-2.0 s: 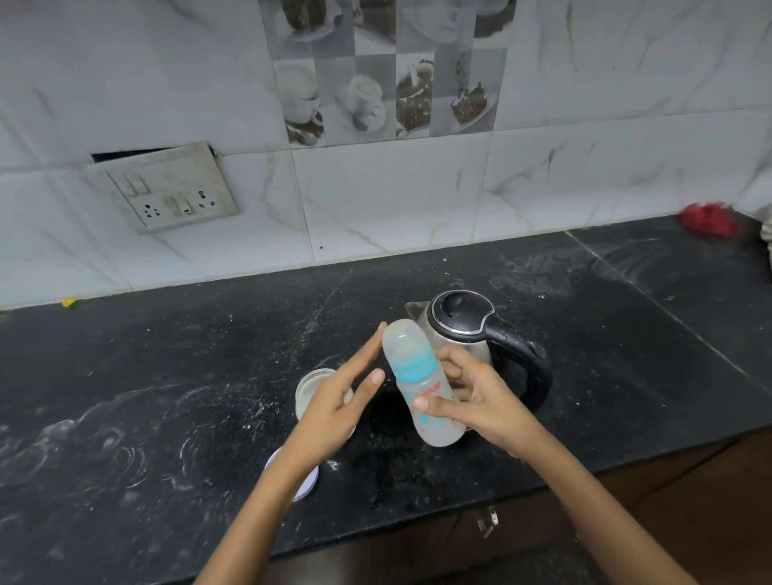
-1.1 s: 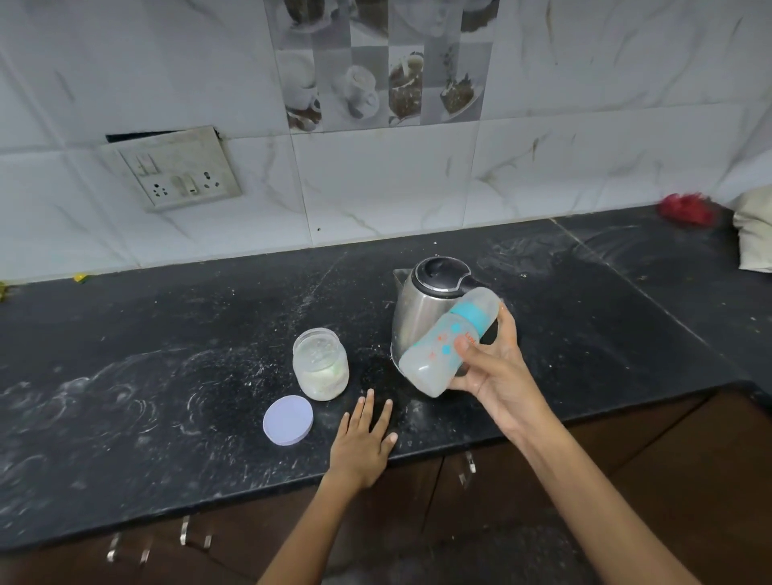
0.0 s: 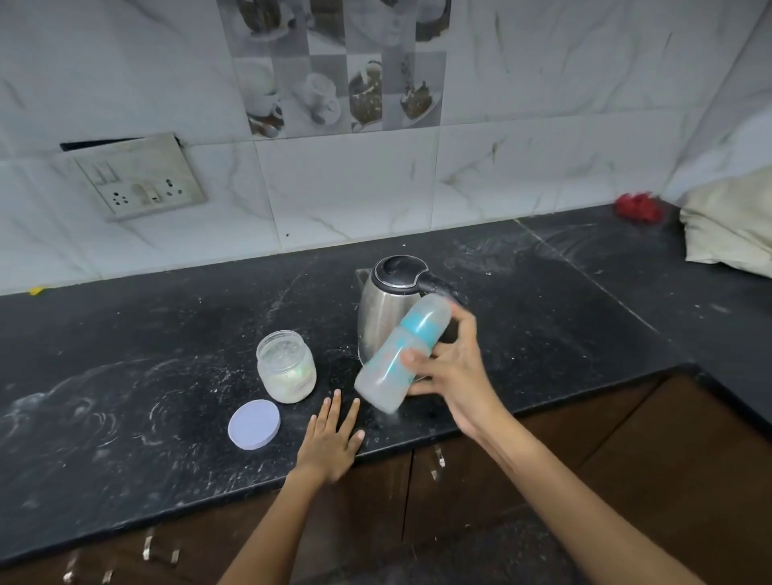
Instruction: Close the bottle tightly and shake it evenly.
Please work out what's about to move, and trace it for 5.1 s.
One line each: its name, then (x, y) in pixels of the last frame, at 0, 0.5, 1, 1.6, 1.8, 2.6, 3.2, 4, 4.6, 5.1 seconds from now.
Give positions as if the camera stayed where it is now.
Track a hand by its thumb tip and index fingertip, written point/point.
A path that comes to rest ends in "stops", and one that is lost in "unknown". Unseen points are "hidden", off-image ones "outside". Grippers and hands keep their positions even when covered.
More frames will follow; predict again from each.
baby bottle with blue collar: (403, 355) (391, 368) (390, 379) (405, 354) (388, 380) (423, 353) (395, 371) (391, 364) (412, 342) (396, 370)
right hand: (403, 359)/(434, 306) (391, 376)/(417, 311) (392, 383)/(414, 320) (400, 361)/(431, 306) (387, 384)/(409, 318) (412, 328)/(403, 336) (387, 386)/(417, 309) (385, 381)/(419, 308) (400, 360)/(442, 303) (390, 383)/(423, 313)

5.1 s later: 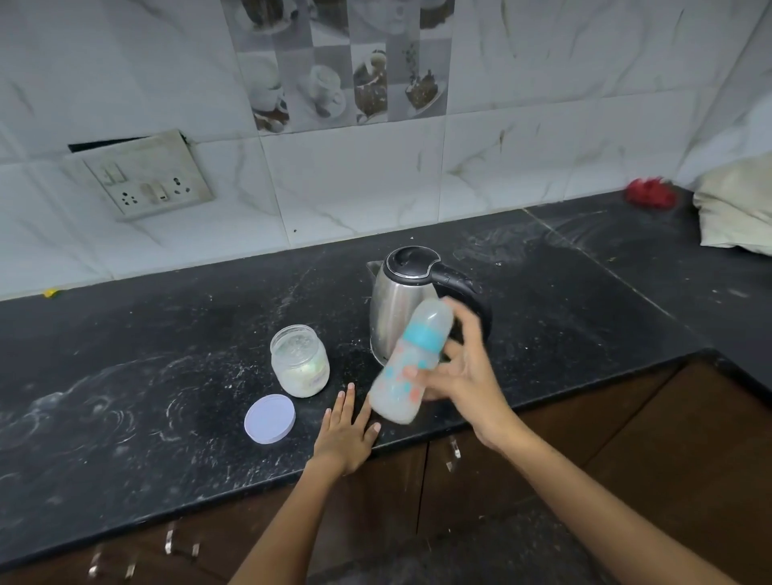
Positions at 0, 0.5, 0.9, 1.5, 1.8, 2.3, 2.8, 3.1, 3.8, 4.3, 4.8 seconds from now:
baby bottle with blue collar: (411, 361) (400, 386) (429, 337) (440, 324) (403, 363) (431, 330) (424, 368) (409, 363) (413, 357) (394, 399) (425, 345)
right hand: (406, 373)/(437, 303) (398, 399)/(416, 319) (421, 356)/(456, 299) (424, 341)/(470, 289) (408, 360)/(424, 314) (441, 301)/(425, 312) (410, 392)/(432, 309) (403, 383)/(437, 294) (410, 377)/(441, 300) (396, 411)/(418, 330) (418, 358)/(455, 305)

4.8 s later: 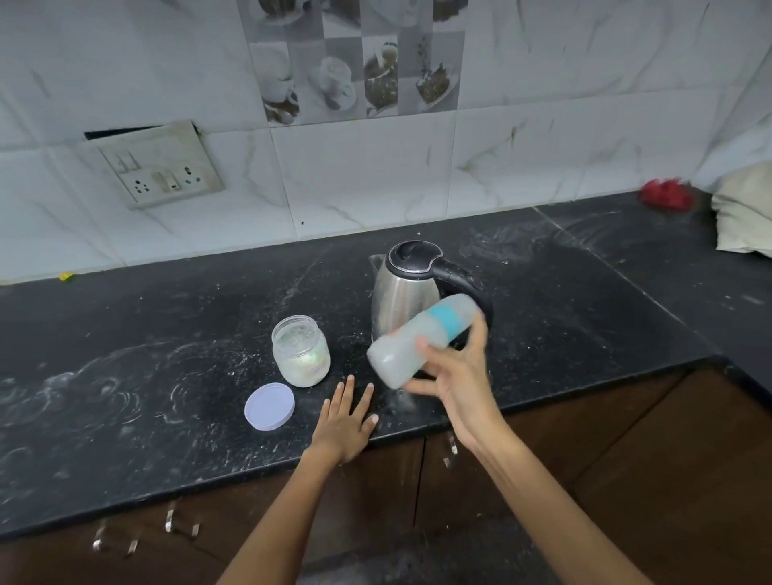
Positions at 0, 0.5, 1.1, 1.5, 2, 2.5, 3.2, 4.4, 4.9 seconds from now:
baby bottle with blue collar: (422, 339) (400, 353) (412, 342) (428, 322) (398, 372) (414, 380) (404, 374) (396, 373) (405, 367)
right hand: (414, 351)/(454, 301) (393, 363)/(429, 301) (406, 353)/(446, 292) (415, 336)/(452, 293) (395, 383)/(421, 313) (397, 383)/(404, 366) (391, 401)/(428, 308) (388, 385)/(416, 313) (389, 389)/(425, 315)

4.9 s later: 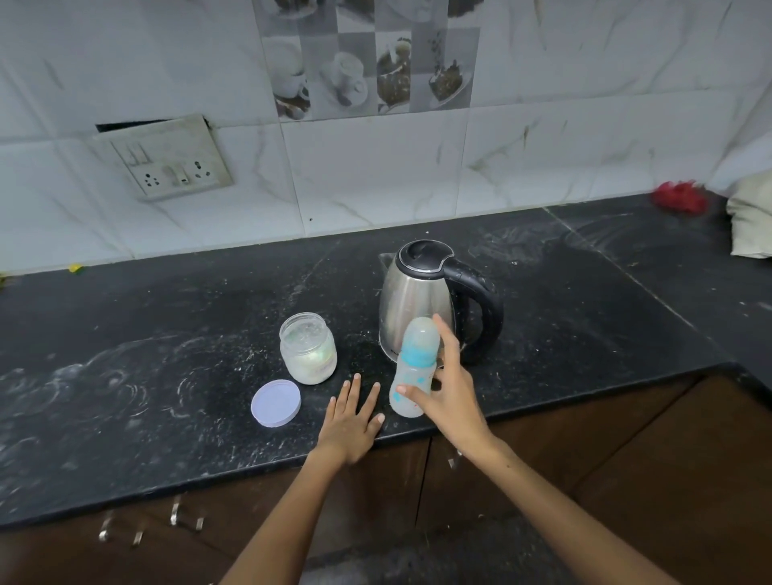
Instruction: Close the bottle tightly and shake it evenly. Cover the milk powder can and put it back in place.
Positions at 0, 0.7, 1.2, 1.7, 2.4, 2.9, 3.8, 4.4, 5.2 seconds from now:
glass milk powder jar: (308, 349) (308, 349) (308, 349) (308, 349) (307, 357) (297, 368) (299, 366) (294, 369) (292, 360)
round lavender jar lid: (276, 403) (276, 403) (281, 401) (287, 358) (304, 318) (287, 345) (290, 336) (289, 339) (286, 330)
left hand: (380, 412)/(375, 379) (356, 420)/(352, 395) (304, 416)/(273, 368) (302, 378)/(280, 344) (323, 364)/(291, 332) (312, 373)/(282, 345) (313, 373)/(282, 344) (313, 375)/(285, 342) (312, 366)/(286, 339)
right hand: (398, 390)/(436, 316) (383, 433)/(385, 410) (321, 385)/(325, 364) (297, 339)/(287, 341) (283, 332)/(297, 299) (300, 362)/(266, 340) (267, 335)/(316, 316) (264, 356)/(275, 318) (270, 321)/(291, 310)

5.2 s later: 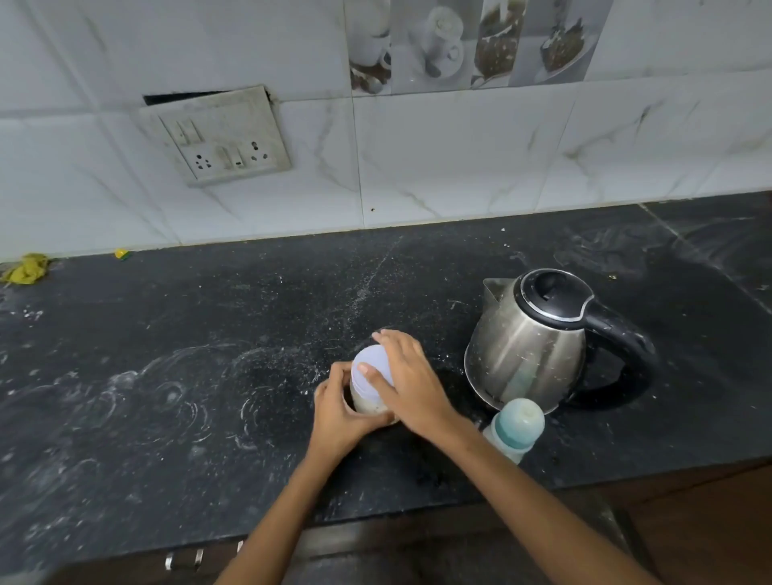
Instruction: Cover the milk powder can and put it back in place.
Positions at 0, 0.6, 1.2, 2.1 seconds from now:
baby bottle with blue collar: (513, 434) (495, 430) (439, 383) (439, 374)
left hand: (402, 414)/(368, 374) (399, 404)/(358, 348) (367, 412)/(373, 349) (360, 388)/(384, 335)
right hand: (361, 363)/(375, 340) (484, 432)/(477, 391) (432, 402)/(415, 352) (447, 375)/(428, 334)

